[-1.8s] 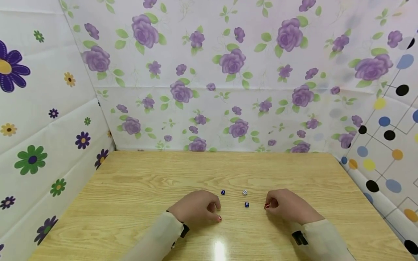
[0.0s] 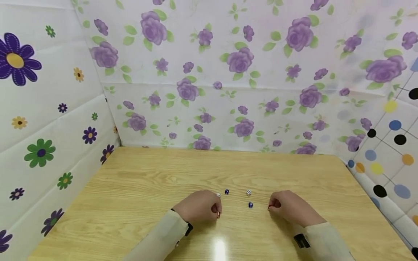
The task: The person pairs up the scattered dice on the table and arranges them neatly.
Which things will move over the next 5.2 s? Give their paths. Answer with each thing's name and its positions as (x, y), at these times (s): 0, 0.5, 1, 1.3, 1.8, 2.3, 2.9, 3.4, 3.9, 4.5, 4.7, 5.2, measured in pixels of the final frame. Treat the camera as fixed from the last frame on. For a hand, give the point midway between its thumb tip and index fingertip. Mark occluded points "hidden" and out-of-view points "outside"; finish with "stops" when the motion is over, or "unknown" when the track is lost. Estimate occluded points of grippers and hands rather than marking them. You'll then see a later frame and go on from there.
red die: (218, 215) (217, 213) (215, 206) (216, 201) (216, 201) (216, 206) (216, 204) (217, 211) (218, 220) (221, 221) stops
red die: (270, 207) (269, 208) (271, 201) (267, 194) (257, 195) (252, 202) (244, 200) (239, 215) (236, 222) (233, 223) stops
left hand: (215, 212) (213, 211) (213, 204) (212, 200) (213, 200) (213, 205) (214, 203) (215, 209) (215, 217) (218, 217) stops
right hand: (265, 208) (264, 208) (266, 200) (263, 194) (252, 196) (247, 202) (241, 200) (236, 214) (233, 220) (230, 221) stops

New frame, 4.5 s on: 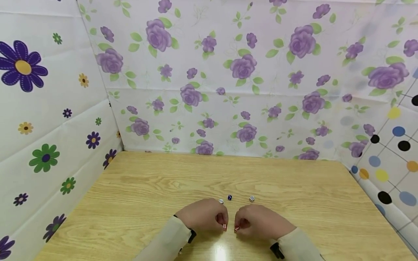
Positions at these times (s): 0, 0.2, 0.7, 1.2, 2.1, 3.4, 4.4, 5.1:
red die: (225, 227) (224, 226) (226, 228) (228, 231) (230, 235) stops
left hand: (221, 223) (221, 222) (223, 225) (223, 227) (225, 232) (225, 231) (225, 220) (220, 196)

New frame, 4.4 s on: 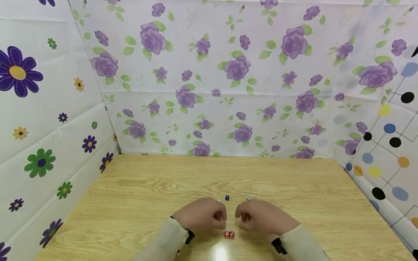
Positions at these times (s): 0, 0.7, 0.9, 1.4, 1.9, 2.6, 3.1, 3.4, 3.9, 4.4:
white die: (219, 201) (219, 201) (219, 201) (218, 202) (219, 204) (223, 207) (225, 211) stops
blue die: hidden (251, 210) (251, 210) (250, 210) (249, 211) (242, 213) (241, 214) stops
left hand: (222, 220) (217, 197) (217, 198) (216, 202) (215, 204) (219, 207) (222, 210) (217, 208) (222, 211) (224, 209)
right hand: (235, 218) (250, 202) (248, 206) (247, 208) (247, 208) (239, 210) stops

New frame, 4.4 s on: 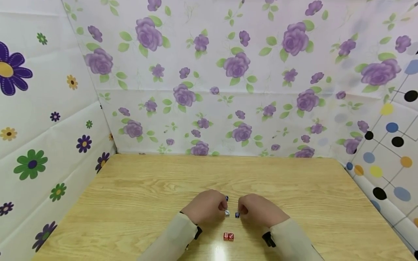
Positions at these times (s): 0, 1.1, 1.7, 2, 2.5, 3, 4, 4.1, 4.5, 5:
blue die: (237, 215) (234, 214) (234, 214) (233, 214) (233, 214) (233, 214) (239, 210) (240, 209) (240, 205) (241, 205)
right hand: (238, 211) (234, 211) (232, 212) (231, 212) (232, 212) (232, 212) (238, 208) (239, 207) (239, 205) (245, 195)

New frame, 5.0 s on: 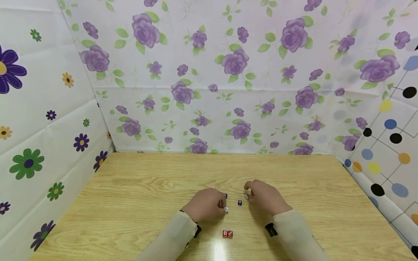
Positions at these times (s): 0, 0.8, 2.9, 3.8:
white die: (248, 196) hidden (233, 213) (232, 214)

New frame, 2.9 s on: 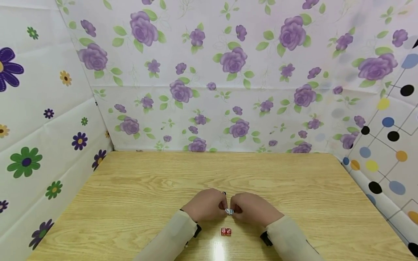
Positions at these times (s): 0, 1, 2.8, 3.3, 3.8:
right hand: (231, 211) (236, 203) (236, 192) stops

